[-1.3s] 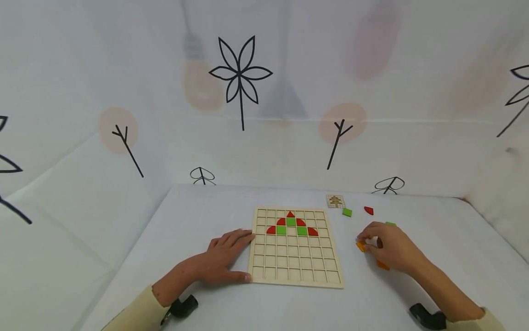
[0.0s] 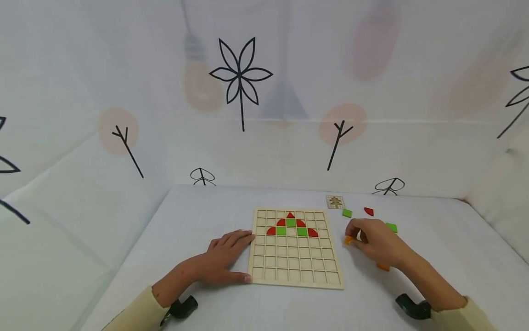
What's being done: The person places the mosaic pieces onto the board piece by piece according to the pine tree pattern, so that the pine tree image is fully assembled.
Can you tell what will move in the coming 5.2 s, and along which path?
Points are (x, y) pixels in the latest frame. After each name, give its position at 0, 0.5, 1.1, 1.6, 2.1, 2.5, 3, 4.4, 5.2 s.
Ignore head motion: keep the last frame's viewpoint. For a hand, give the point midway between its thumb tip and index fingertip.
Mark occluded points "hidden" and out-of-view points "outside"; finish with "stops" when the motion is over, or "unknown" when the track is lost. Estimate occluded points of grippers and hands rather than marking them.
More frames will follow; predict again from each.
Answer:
orange square tile: (349, 240) (329, 233) (311, 231) (297, 231) (292, 232) stops
right hand: (356, 242) (338, 235) (319, 230) (305, 230) (301, 230) (299, 230) (306, 231) (388, 250) (399, 254)

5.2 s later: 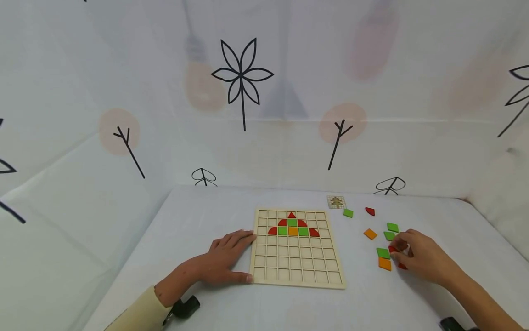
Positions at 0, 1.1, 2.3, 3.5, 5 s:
red quarter-circle tile: (393, 249) (391, 246) (328, 240) (304, 241) (304, 242)
right hand: (401, 253) (399, 250) (335, 240) (312, 239) (370, 247)

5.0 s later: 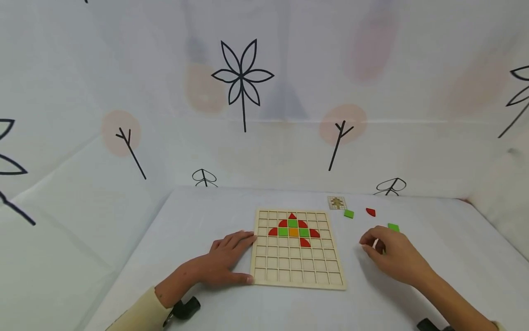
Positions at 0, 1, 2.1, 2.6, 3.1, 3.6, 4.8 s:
red quarter-circle tile: hidden (401, 243) (401, 244) (382, 241) (355, 242) (328, 242) (284, 239)
right hand: (371, 249) (411, 244) (412, 248) (390, 243) (360, 244) (336, 243) (294, 239)

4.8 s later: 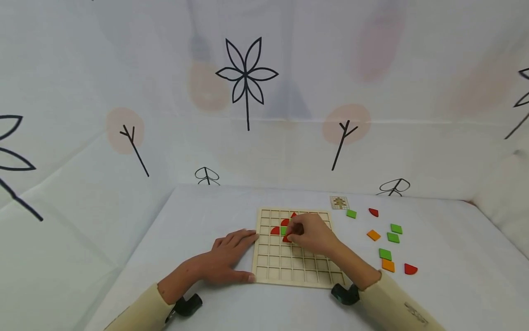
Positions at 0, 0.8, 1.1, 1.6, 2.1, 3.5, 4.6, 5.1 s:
green square tile: (385, 254) (385, 254) (385, 254) (385, 254) hidden (384, 252) (368, 250) (344, 244)
right hand: (296, 238) (294, 239) (294, 240) (313, 241) (347, 245) (395, 257) (379, 249) (353, 244)

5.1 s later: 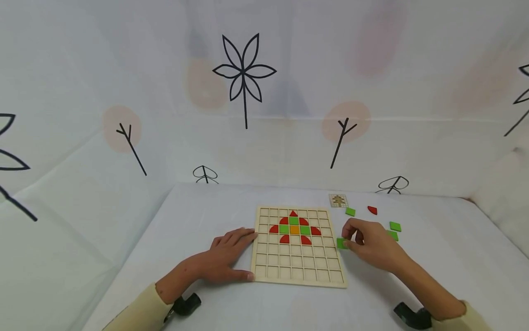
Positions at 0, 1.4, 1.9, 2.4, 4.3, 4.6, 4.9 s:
green square tile: (342, 243) (296, 239) stops
right hand: (352, 243) (305, 237) stops

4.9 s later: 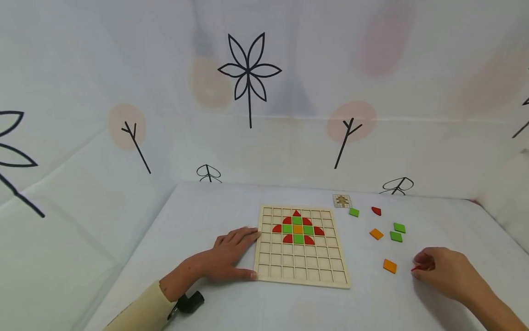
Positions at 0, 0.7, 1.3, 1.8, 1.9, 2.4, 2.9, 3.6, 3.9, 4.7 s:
red quarter-circle tile: (416, 268) (420, 268) (413, 262) (388, 252) (382, 251) (354, 249) (335, 248) (322, 249) stops
right hand: (423, 273) (424, 273) (418, 264) (395, 255) (390, 254) (363, 250) (342, 249) (328, 248) (328, 250) (351, 228)

